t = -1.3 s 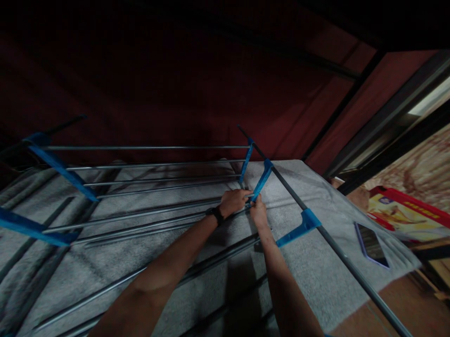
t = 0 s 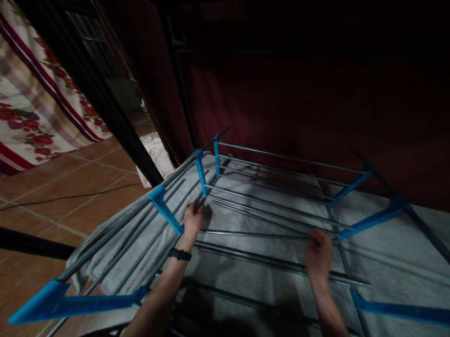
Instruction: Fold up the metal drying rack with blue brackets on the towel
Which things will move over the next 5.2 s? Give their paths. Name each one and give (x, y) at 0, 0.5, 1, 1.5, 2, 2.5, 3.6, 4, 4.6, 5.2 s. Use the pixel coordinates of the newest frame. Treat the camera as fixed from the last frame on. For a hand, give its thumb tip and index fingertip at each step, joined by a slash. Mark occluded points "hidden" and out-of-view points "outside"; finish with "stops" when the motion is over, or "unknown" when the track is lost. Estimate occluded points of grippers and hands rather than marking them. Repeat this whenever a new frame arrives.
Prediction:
left hand: (201, 207)/(200, 199) (204, 201)/(203, 194) stops
right hand: (313, 239)/(313, 231) (212, 199)/(212, 199) (209, 196)/(210, 198) (209, 196)/(206, 195) (209, 197)/(206, 195) (209, 197)/(207, 196) stops

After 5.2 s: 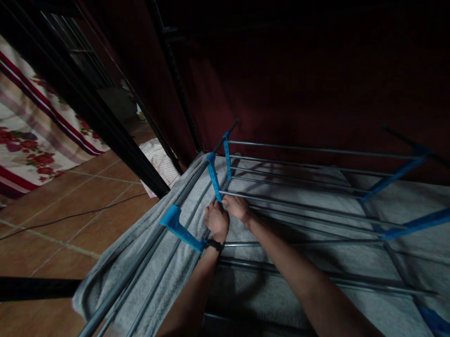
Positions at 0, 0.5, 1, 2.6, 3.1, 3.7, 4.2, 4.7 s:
thin metal rod: (288, 222) (299, 227) stops
thin metal rod: (292, 242) (292, 242) (292, 242) (292, 242) (292, 242) (292, 242) (293, 251) (299, 254)
left hand: (220, 207)/(221, 204) (218, 201)/(210, 188) (223, 180)/(219, 175) (228, 182)/(224, 185) unknown
right hand: (223, 201)/(223, 204) (271, 215)/(264, 204) (283, 204)/(275, 200) unknown

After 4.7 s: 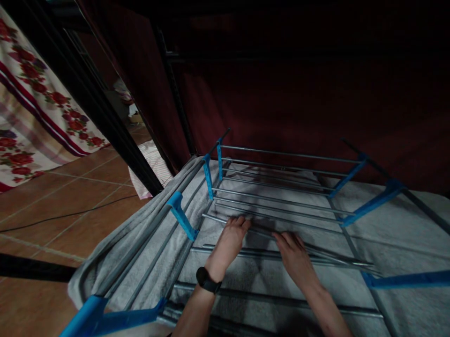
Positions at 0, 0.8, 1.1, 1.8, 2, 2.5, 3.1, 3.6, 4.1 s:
thin metal rod: (271, 235) (274, 232) (273, 228) (270, 229) (269, 232) (270, 216) (277, 206) (277, 200) (280, 197)
left hand: (237, 233)/(252, 227) (213, 214)/(212, 206) (207, 212)/(206, 205) (206, 214)/(209, 209) (209, 213)/(212, 207) (209, 211)/(210, 207) (210, 202)/(203, 194) (211, 182)/(210, 174) (211, 182)/(211, 176)
right hand: (282, 246)/(271, 233) (285, 240)/(277, 234) (280, 236)/(270, 228) (278, 238)/(268, 230) (272, 239)/(264, 230) (264, 218)/(259, 213) (258, 202)/(257, 201) (257, 196)/(256, 192) (257, 194)/(255, 189)

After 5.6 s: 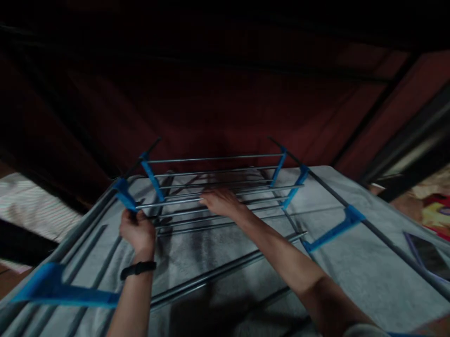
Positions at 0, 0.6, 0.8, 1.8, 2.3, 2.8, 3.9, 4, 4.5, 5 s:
left hand: (145, 212)/(142, 206) (147, 208)/(150, 207) (138, 207)/(145, 207) (190, 213)/(189, 195) (270, 197)/(276, 188) (299, 195)/(296, 189) (298, 190)/(295, 192) stops
right hand: (203, 202)/(204, 204) (203, 202)/(203, 203) (203, 203)/(204, 204) (213, 203)/(202, 198) (259, 229)/(250, 219) (302, 210)/(303, 201) (302, 190)/(296, 183) stops

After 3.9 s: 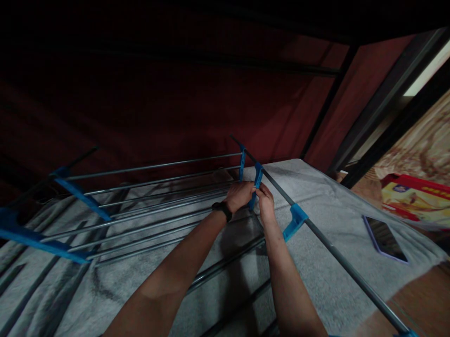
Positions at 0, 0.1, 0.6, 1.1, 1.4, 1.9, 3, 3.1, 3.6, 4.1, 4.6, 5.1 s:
metal rack with blue brackets: (183, 215) (182, 216) (182, 216) (182, 217) (182, 216) (184, 217) (172, 225) stops
thin metal rod: (176, 206) (175, 207) (175, 206) (174, 207) (175, 207) (176, 206) (152, 218) stops
thin metal rod: (214, 267) (214, 267) (214, 267) (214, 267) (214, 267) (214, 267) (214, 267) (214, 267) (214, 267) (210, 262) (200, 266) (199, 270)
left hand: (254, 191)/(253, 193) (255, 190)/(253, 192) (253, 190)/(253, 192) (253, 190)/(253, 192) (253, 190)/(252, 193) (252, 189)/(252, 188) (102, 286)/(108, 272) (109, 288)/(116, 274) (163, 287)/(170, 275) (186, 294)/(197, 279) (173, 306)/(183, 288) (175, 301)/(188, 291)
right hand: (257, 190)/(252, 184) (257, 190)/(253, 184) (255, 190)/(252, 184) (255, 190)/(252, 183) (255, 190)/(252, 183) (256, 192)/(253, 183) (238, 244)/(238, 227) (228, 256)/(224, 241) (204, 290)/(194, 279) (199, 301)/(186, 286) (199, 299)/(189, 286) (198, 292)/(195, 288)

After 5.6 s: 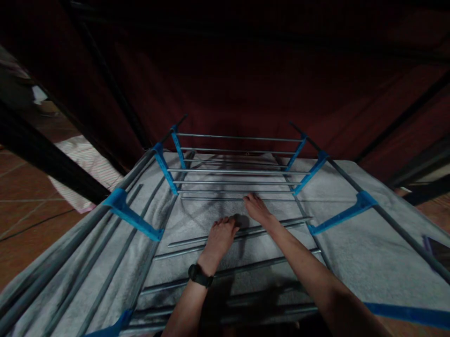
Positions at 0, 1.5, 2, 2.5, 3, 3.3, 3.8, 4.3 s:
thin metal rod: (243, 230) (205, 212) (219, 209) (226, 210) (223, 201) (224, 208) (225, 219) (226, 215)
right hand: (248, 202)/(243, 200) (214, 211)/(211, 213) (224, 212)/(223, 213) (239, 213)/(229, 211) (238, 203)/(228, 200) (240, 212)/(233, 210) (245, 220)/(240, 220) (253, 220)/(244, 218)

